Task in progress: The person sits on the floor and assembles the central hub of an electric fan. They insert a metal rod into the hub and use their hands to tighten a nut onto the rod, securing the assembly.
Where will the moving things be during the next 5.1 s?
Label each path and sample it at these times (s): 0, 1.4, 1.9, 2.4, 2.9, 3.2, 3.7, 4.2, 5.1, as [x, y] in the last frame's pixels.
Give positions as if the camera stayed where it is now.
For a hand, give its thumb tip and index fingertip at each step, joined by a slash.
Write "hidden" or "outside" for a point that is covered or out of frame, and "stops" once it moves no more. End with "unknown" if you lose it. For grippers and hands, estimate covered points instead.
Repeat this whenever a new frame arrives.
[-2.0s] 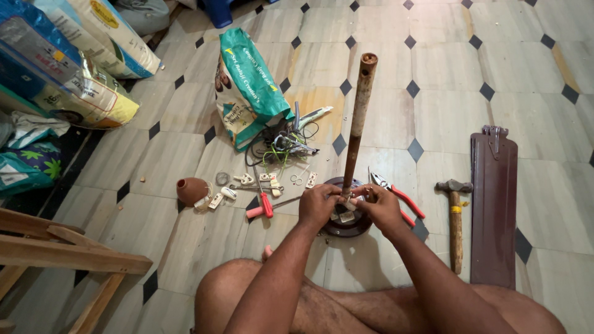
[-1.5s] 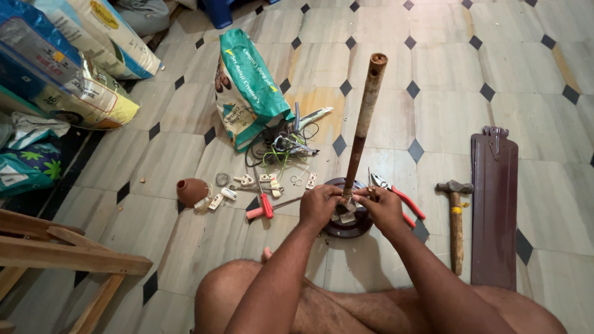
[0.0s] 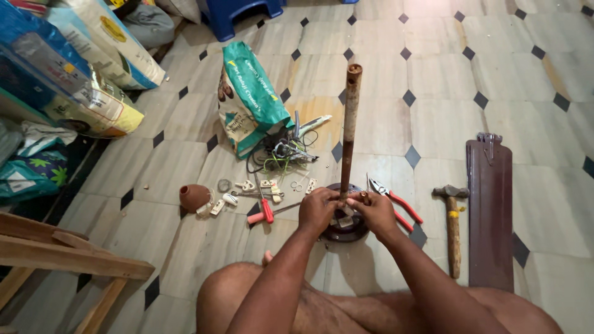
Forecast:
rusty metal fan rod: [349, 133] [357, 132] [356, 127] [363, 132] [401, 106] [437, 112] [431, 114] [423, 115] [419, 113]
small metal bolt: [364, 198] [374, 191] [355, 188] [359, 184] [380, 159] [400, 162] [399, 167] [395, 172] [384, 173]
left hand: [340, 202]/[339, 195] [338, 198]/[339, 195] [337, 196]/[339, 195] [341, 195]/[340, 208] [322, 190]/[327, 200] [319, 201]/[327, 198] [346, 208]/[339, 204] [338, 206]/[345, 199] [342, 214]/[336, 200]
right hand: [350, 202]/[348, 199] [357, 200]/[357, 184] [342, 190]/[345, 182] [350, 188]/[344, 182] [364, 162]/[356, 157] [389, 156]/[381, 159] [389, 161]/[382, 166] [384, 166]/[378, 170] [368, 173]/[367, 167]

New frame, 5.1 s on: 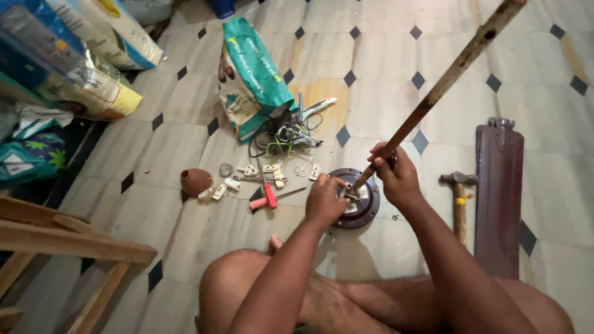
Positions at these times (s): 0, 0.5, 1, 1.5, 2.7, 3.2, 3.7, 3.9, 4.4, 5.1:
rusty metal fan rod: [432, 97] [446, 98] [466, 108] [461, 108] [460, 108] [458, 110] [458, 107] [452, 102] [401, 106] [399, 105]
small metal bolt: [393, 160] [400, 160] [412, 167] [409, 167] [410, 164] [409, 166] [407, 165] [400, 158] [382, 155] hidden
right hand: [377, 160]/[375, 153] [384, 160]/[383, 156] [396, 166]/[396, 163] [393, 167]/[393, 162] [395, 163]/[394, 160] [395, 163]/[394, 159] [392, 164]/[390, 161] [384, 156]/[383, 153] [366, 157]/[365, 153] [359, 159]/[367, 152]

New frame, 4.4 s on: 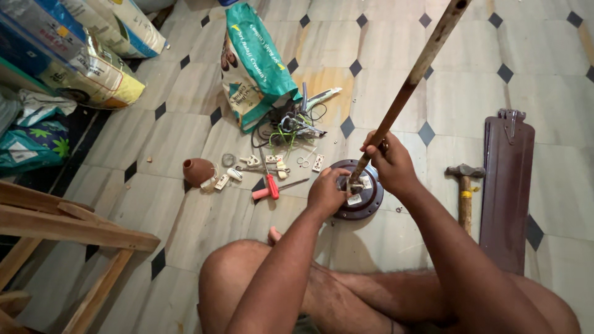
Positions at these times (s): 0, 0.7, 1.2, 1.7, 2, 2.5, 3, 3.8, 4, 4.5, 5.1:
rusty metal fan rod: [405, 94] [402, 93] [404, 93] [401, 94] [398, 94] [377, 94] [386, 96] [381, 95] [361, 100] [371, 100] [400, 99]
small metal bolt: [384, 145] hidden hidden hidden [380, 148] hidden hidden hidden hidden [366, 157] [376, 153]
right hand: [368, 147]/[367, 143] [361, 149]/[369, 142] [358, 152]/[374, 142] [353, 158]/[373, 145] [352, 161]/[372, 147] [345, 166]/[361, 153] [349, 162]/[364, 151] [349, 162]/[362, 152] [344, 165]/[356, 155] [346, 169]/[362, 153] [349, 166]/[368, 155]

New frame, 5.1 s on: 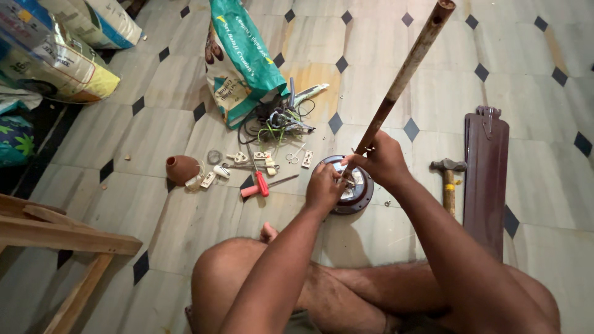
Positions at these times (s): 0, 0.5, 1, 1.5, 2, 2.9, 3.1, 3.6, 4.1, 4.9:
rusty metal fan rod: [392, 96] [389, 91] [395, 92] [396, 92] [391, 94] [383, 94] [380, 92] [362, 103] [352, 101] [353, 118]
small metal bolt: [368, 149] [371, 149] [369, 151] [370, 149] [365, 153] [361, 149] [360, 150] [357, 157] [388, 182] [356, 187]
left hand: [345, 182]/[336, 176] [353, 188]/[343, 181] [353, 190]/[343, 182] [353, 190]/[343, 182] [357, 192]/[342, 178] [350, 183]/[344, 178] [349, 182]/[343, 179] [350, 183]/[354, 172] [346, 179]/[345, 163] [355, 186]/[356, 169]
right hand: [343, 162]/[360, 151] [345, 159]/[363, 148] [347, 160]/[365, 151] [347, 157]/[366, 151] [345, 159]/[364, 152] [341, 153]/[362, 147] [341, 154]/[359, 148] [343, 165]/[356, 150] [375, 185]/[383, 186] [350, 194]/[358, 178]

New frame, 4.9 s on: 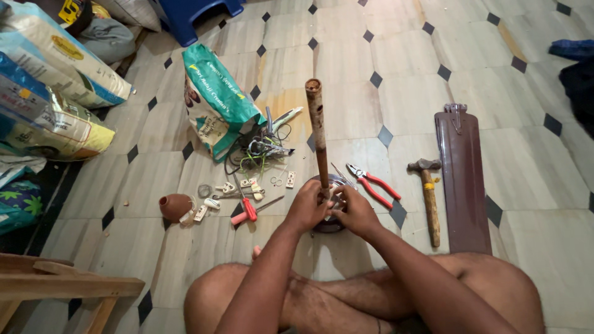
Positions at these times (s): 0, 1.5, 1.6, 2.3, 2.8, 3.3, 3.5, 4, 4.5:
rusty metal fan rod: [319, 139] [320, 158] [319, 154] [317, 129] [323, 136] [322, 133] [326, 135] [334, 134] [329, 135]
small metal nut: hidden hidden hidden hidden [377, 208] [371, 197] [357, 198] [348, 198] [347, 196]
right hand: [329, 211]/[335, 195] [333, 211]/[338, 204] [331, 211]/[334, 203] [367, 204]/[370, 198] [375, 213]/[377, 208] [368, 199]/[370, 196] [349, 199]/[354, 198] [337, 200]/[342, 200] [334, 202]/[339, 200]

